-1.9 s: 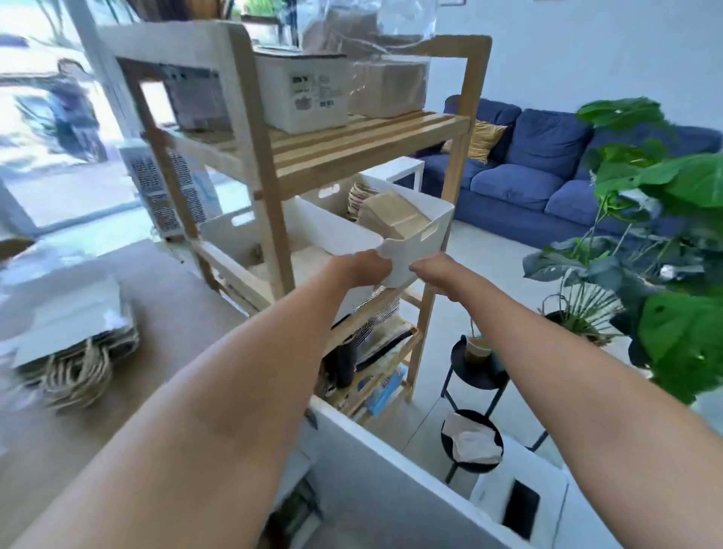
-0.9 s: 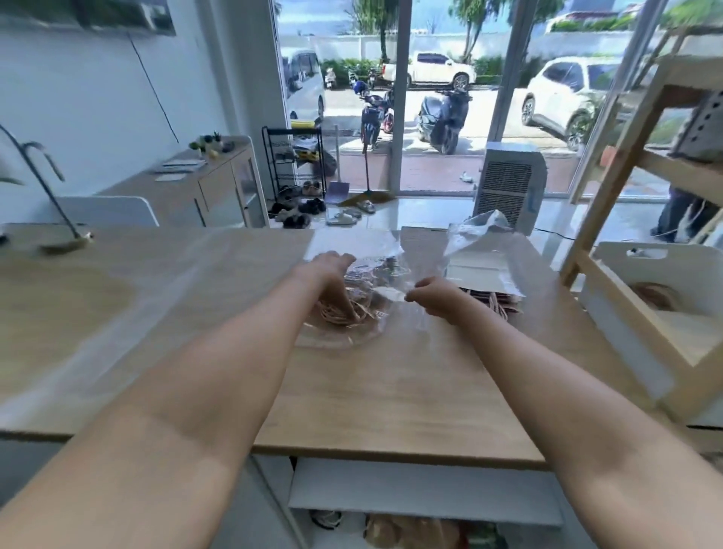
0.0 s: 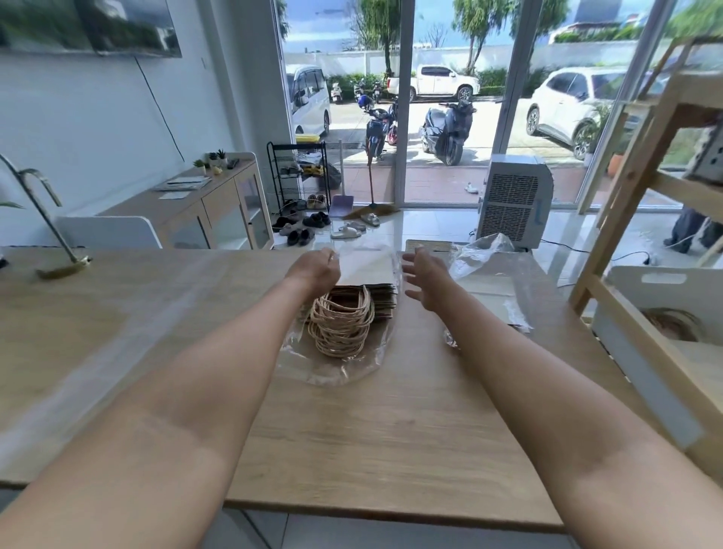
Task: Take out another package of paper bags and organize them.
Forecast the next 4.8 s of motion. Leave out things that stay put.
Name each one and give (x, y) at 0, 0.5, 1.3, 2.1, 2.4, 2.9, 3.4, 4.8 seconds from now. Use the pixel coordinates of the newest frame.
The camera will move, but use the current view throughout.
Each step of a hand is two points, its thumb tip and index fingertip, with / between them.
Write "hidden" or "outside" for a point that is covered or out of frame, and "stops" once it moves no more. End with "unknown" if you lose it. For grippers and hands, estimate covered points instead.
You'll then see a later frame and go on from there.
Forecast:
stack of large brown paper bags: (356, 283) (356, 283) (364, 284) (352, 283) (354, 279) (358, 275) (386, 281) (507, 394)
large plastic package of paper bags: (345, 306) (339, 302) (337, 303) (331, 301) (332, 301) (329, 305) (316, 327) (331, 326)
left hand: (333, 254)/(332, 267) (292, 269)/(259, 241) (336, 268)/(308, 277) (326, 263)/(302, 286) (320, 274)/(297, 288) (319, 270)/(298, 277) (320, 271)/(301, 267) (505, 401)/(506, 326)
right hand: (417, 250)/(400, 259) (394, 281)/(397, 293) (379, 261)/(392, 285) (342, 261)/(348, 286) (343, 262)/(365, 285) (332, 272)/(337, 280) (376, 287)/(389, 292) (679, 325)/(658, 318)

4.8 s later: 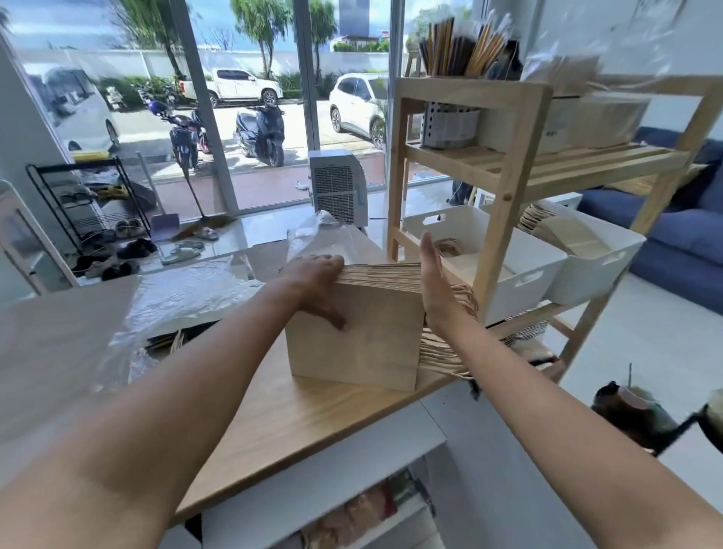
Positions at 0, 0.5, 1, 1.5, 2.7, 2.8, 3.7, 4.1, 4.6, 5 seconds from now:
stack of large brown paper bags: (359, 331) (357, 332) (359, 340) (357, 330) (362, 329) (361, 329) (354, 316) (316, 303) (322, 319) (319, 317)
left hand: (350, 327)/(337, 274) (349, 323)/(337, 272) (348, 330)/(337, 286) (351, 324)/(341, 275) (355, 321)/(344, 276) (355, 320)/(344, 276) (348, 312)/(326, 277) (292, 313)/(267, 295) (313, 347)/(295, 321) (302, 306)/(295, 276)
right hand: (421, 233)/(420, 237) (404, 293)/(405, 292) (404, 293)/(407, 305) (407, 289)/(409, 292) (414, 282)/(413, 287) (414, 282)/(414, 289) (424, 333)/(493, 270) (366, 339)/(368, 314) (363, 308)/(371, 238) (350, 298)/(352, 259)

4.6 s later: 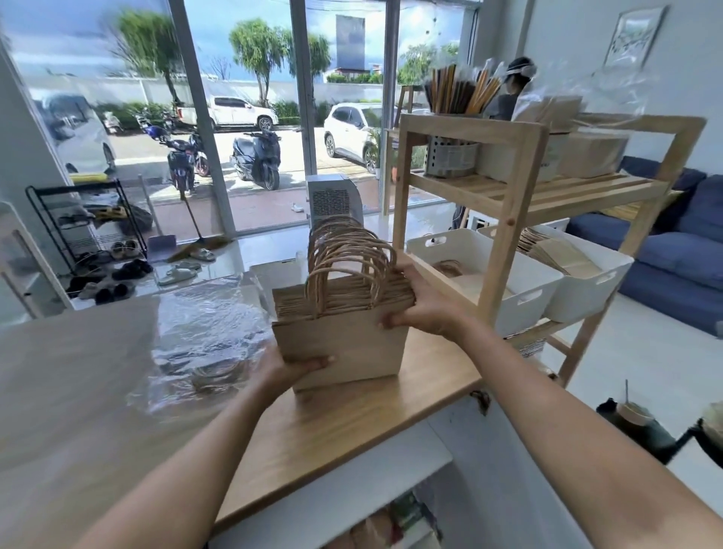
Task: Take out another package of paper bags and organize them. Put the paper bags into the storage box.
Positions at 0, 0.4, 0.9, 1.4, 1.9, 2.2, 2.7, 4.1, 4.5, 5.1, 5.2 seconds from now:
stack of large brown paper bags: (342, 336) (341, 334) (340, 332) (339, 331) (404, 340) (512, 374) (600, 332) (487, 261) (484, 266) (480, 273) (482, 272)
left hand: (334, 363)/(313, 339) (326, 323)/(318, 295) (325, 313)/(301, 289) (318, 339)/(303, 316) (377, 336)/(368, 315) (486, 356)/(476, 335) (584, 311)/(555, 311) unknown
right hand: (383, 325)/(388, 260) (370, 316)/(370, 279) (371, 308)/(377, 278) (378, 321)/(377, 288) (446, 327)/(461, 293) (568, 365)/(580, 336) (642, 312)/(636, 310) (530, 246)/(517, 247) unknown

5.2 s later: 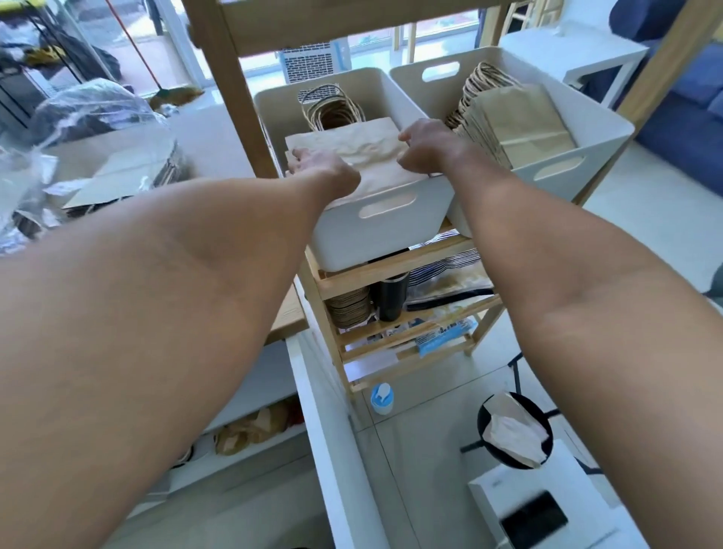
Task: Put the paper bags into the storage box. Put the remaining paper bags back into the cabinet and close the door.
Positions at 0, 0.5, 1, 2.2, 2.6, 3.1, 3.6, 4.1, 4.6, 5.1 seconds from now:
stack of large brown paper bags: (357, 153) (341, 152) stops
small plastic package of paper bags: (115, 168) (115, 168) (115, 168) (134, 184) (118, 206) (58, 343) outside (169, 534) (233, 399) (240, 377)
left hand: (341, 170)/(292, 148) (382, 190)/(354, 173) (161, 268)/(181, 226) (89, 179)/(95, 195) (75, 199)/(75, 208) (53, 312)/(60, 315) (106, 539)/(128, 508) (147, 512)/(160, 512) (200, 408)/(206, 409) (204, 383)/(215, 375)
right hand: (408, 150)/(405, 134) (419, 171)/(420, 171) (218, 250)/(237, 254) (164, 179)/(174, 182) (151, 202)/(157, 201) (127, 361)/(110, 375) outside (231, 546)/outside (269, 389)/(272, 382) (271, 369)/(279, 352)

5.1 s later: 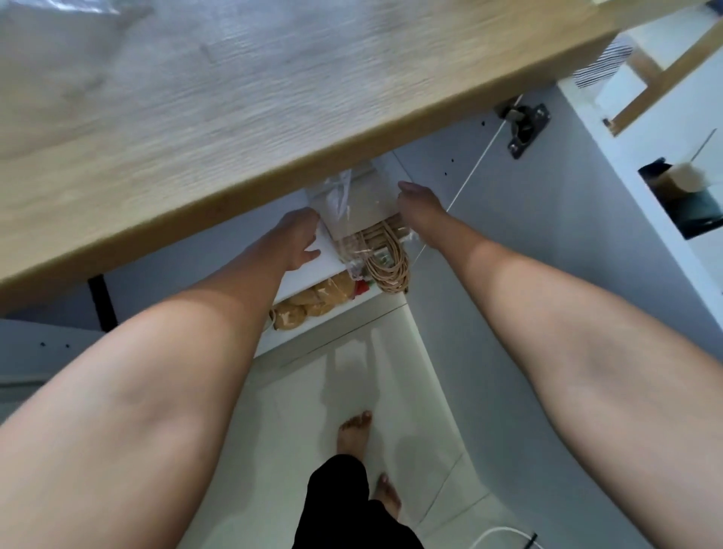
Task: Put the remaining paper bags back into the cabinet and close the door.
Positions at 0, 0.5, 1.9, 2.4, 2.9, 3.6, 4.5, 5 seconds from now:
large plastic package of paper bags: (62, 9) (62, 9) outside outside (395, 457) (294, 456) (222, 293) (133, 346)
small plastic package of paper bags: (361, 213) (343, 239) (343, 239) (343, 239) (343, 239) (343, 239) (343, 239) (311, 243)
left hand: (319, 221)/(320, 216) (294, 289)/(258, 264) outside outside outside/(90, 531) (177, 452)/(160, 449) (211, 401)/(222, 394) (128, 341)/(128, 310)
right hand: (403, 199)/(399, 184) (441, 221)/(441, 212) outside outside outside/(648, 457) (359, 428)/(352, 456) (249, 263)/(270, 255) (289, 298)/(338, 240)

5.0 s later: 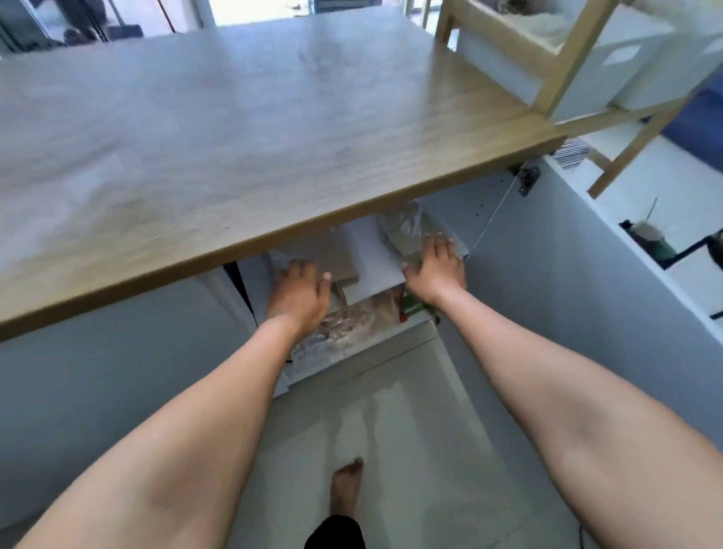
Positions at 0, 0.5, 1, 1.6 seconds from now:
small plastic package of paper bags: (416, 232) (432, 230) stops
white cabinet door: (587, 328) (597, 356) (606, 370) (463, 356)
left hand: (325, 271)/(313, 262) (313, 180)/(280, 151) (313, 189)/(280, 167) (316, 190)/(283, 167)
right hand: (404, 261)/(430, 232) (588, 250)/(655, 223) (580, 271)/(648, 256) (502, 260)/(530, 240)

